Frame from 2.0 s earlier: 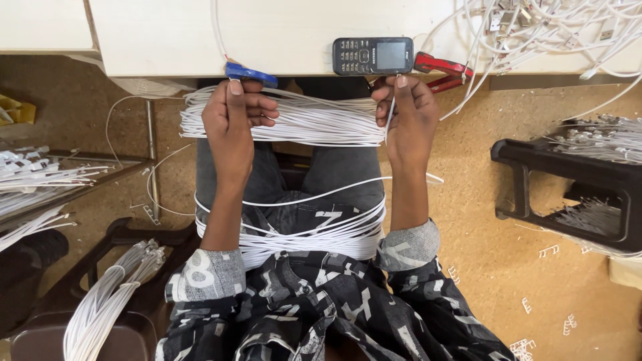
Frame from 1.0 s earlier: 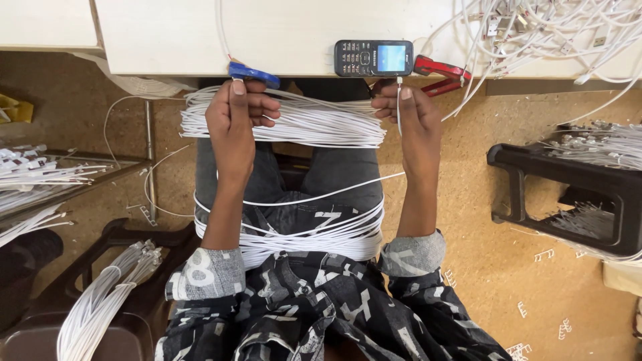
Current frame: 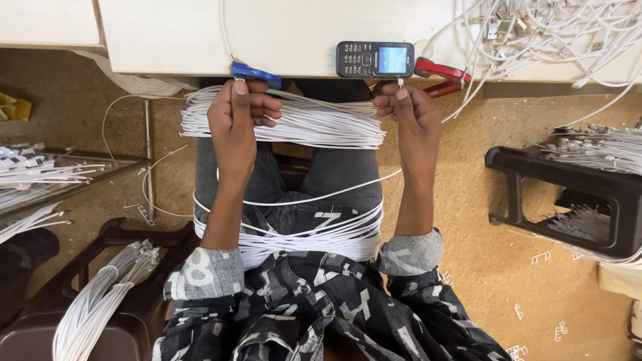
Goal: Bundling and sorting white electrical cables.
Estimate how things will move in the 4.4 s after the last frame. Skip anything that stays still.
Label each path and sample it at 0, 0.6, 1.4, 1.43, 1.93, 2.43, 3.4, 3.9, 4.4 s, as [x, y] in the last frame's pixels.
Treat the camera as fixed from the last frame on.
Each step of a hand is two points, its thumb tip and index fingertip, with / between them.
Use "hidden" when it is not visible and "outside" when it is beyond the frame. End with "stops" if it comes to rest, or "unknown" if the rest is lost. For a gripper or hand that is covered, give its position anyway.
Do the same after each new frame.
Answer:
white USB cable: [336, 192] [336, 193] [321, 198] [310, 200] [267, 123] hidden hidden hidden hidden
white USB cable: hidden hidden hidden hidden hidden hidden [262, 182] [359, 159] [383, 131]
left hand: [238, 82]/[264, 89] [238, 81]/[264, 92] [213, 105]/[243, 120] [199, 108]/[231, 121] [25, 138]/[33, 128] [220, 147]/[228, 135] unknown
right hand: [401, 89]/[386, 89] [401, 89]/[385, 92] [483, 114]/[469, 111] [508, 114]/[495, 108] [497, 137]/[506, 138] [329, 236]/[328, 229] [496, 156]/[493, 157] [457, 181]/[452, 179] [543, 177]/[552, 168]

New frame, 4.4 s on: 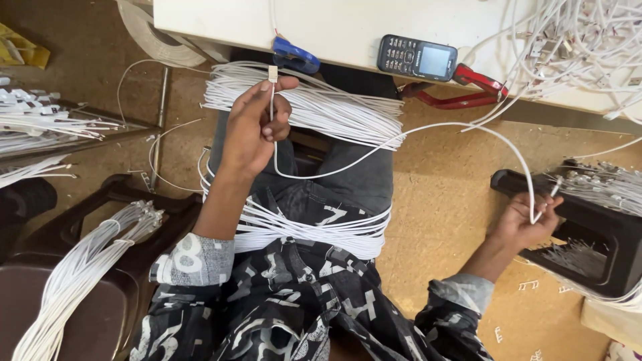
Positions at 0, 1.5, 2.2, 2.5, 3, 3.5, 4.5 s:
white USB cable: [409, 131] [408, 104] [405, 106] [404, 107] [403, 110] stops
left hand: [268, 85]/[292, 85] [275, 60]/[297, 68] stops
right hand: [553, 204]/[563, 197] [429, 95]/[418, 95] [437, 90]/[417, 93] [440, 92]/[420, 97] [442, 86]/[422, 92] [449, 87]/[418, 89] [440, 91]/[417, 92]

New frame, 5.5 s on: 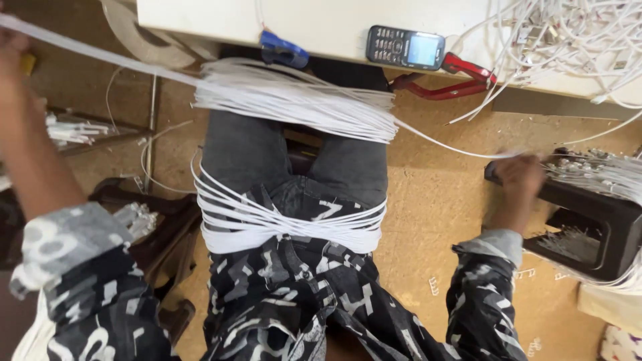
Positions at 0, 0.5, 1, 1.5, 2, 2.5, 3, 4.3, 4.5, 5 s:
white USB cable: hidden hidden [317, 191] [304, 146] [275, 176] [342, 185] [374, 149] [366, 174] [383, 185] [369, 195]
left hand: [6, 31]/[10, 19] [244, 140]/[255, 132] [298, 201]/[301, 198] [47, 113]/[39, 123] outside [71, 73]/[80, 73] [252, 91]/[257, 97] [214, 88]/[216, 90] [230, 87]/[232, 84] [250, 63]/[273, 77]
right hand: [537, 149]/[521, 151] [323, 226]/[324, 216] [340, 187]/[339, 189] [548, 180]/[544, 171] [530, 194]/[509, 198] [502, 195]/[508, 187] [449, 166]/[434, 177] [522, 226]/[521, 232] [550, 211]/[540, 221] [443, 127]/[423, 119]

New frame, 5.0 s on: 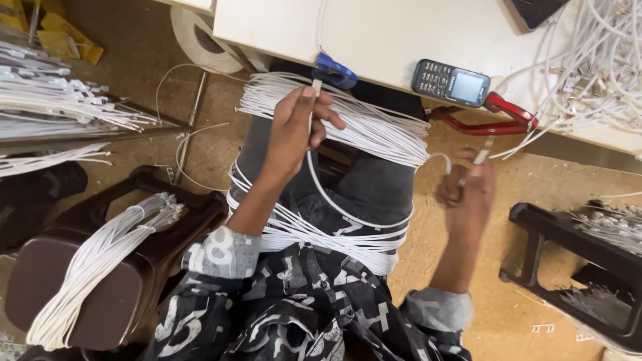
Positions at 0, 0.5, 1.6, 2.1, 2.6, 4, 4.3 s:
white USB cable: [401, 223] [399, 220] [429, 217] [431, 217] [431, 217] [410, 222] [403, 218]
left hand: [309, 87]/[326, 100] [319, 77]/[336, 89] [324, 73]/[335, 89] [323, 72]/[334, 90] [324, 72]/[335, 89] [282, 95]/[302, 100] [290, 95]/[306, 101]
right hand: [482, 167]/[463, 157] [427, 158]/[411, 151] [466, 117]/[457, 111] [461, 115]/[450, 113] [461, 114]/[452, 109] [479, 143]/[450, 132] [460, 146]/[424, 133]

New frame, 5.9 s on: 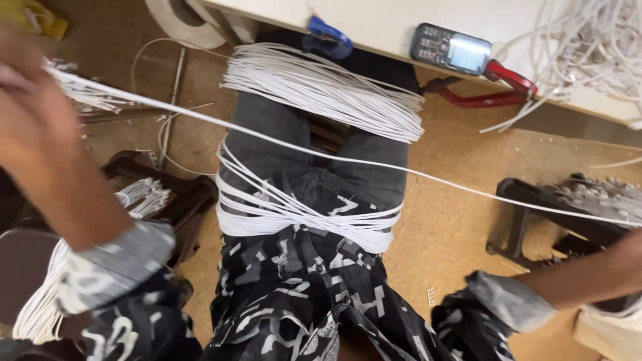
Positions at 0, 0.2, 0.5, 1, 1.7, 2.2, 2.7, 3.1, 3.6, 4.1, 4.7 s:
white USB cable: [336, 158] [305, 99] hidden hidden hidden hidden hidden hidden hidden hidden hidden
white USB cable: hidden hidden hidden hidden [307, 163] [287, 161] [293, 174] [360, 131] [377, 134] [394, 132] [403, 133]

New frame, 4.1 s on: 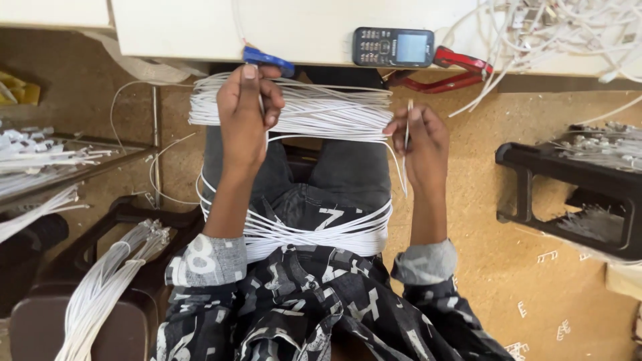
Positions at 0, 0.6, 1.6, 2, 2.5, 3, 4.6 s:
white USB cable: [361, 139] [369, 139] [370, 141] [370, 142] [371, 142] [371, 143] [300, 120]
left hand: [248, 68]/[273, 77] [248, 66]/[275, 77] [246, 68]/[273, 79] [248, 72]/[275, 78] [248, 75]/[274, 77] [247, 73]/[272, 77] [10, 102]/[6, 92]
right hand: [414, 109]/[401, 114] [423, 77]/[404, 83] [427, 71]/[404, 78] [438, 72]/[400, 79] [435, 77]/[403, 81] [424, 78]/[403, 80] [608, 115]/[599, 117]

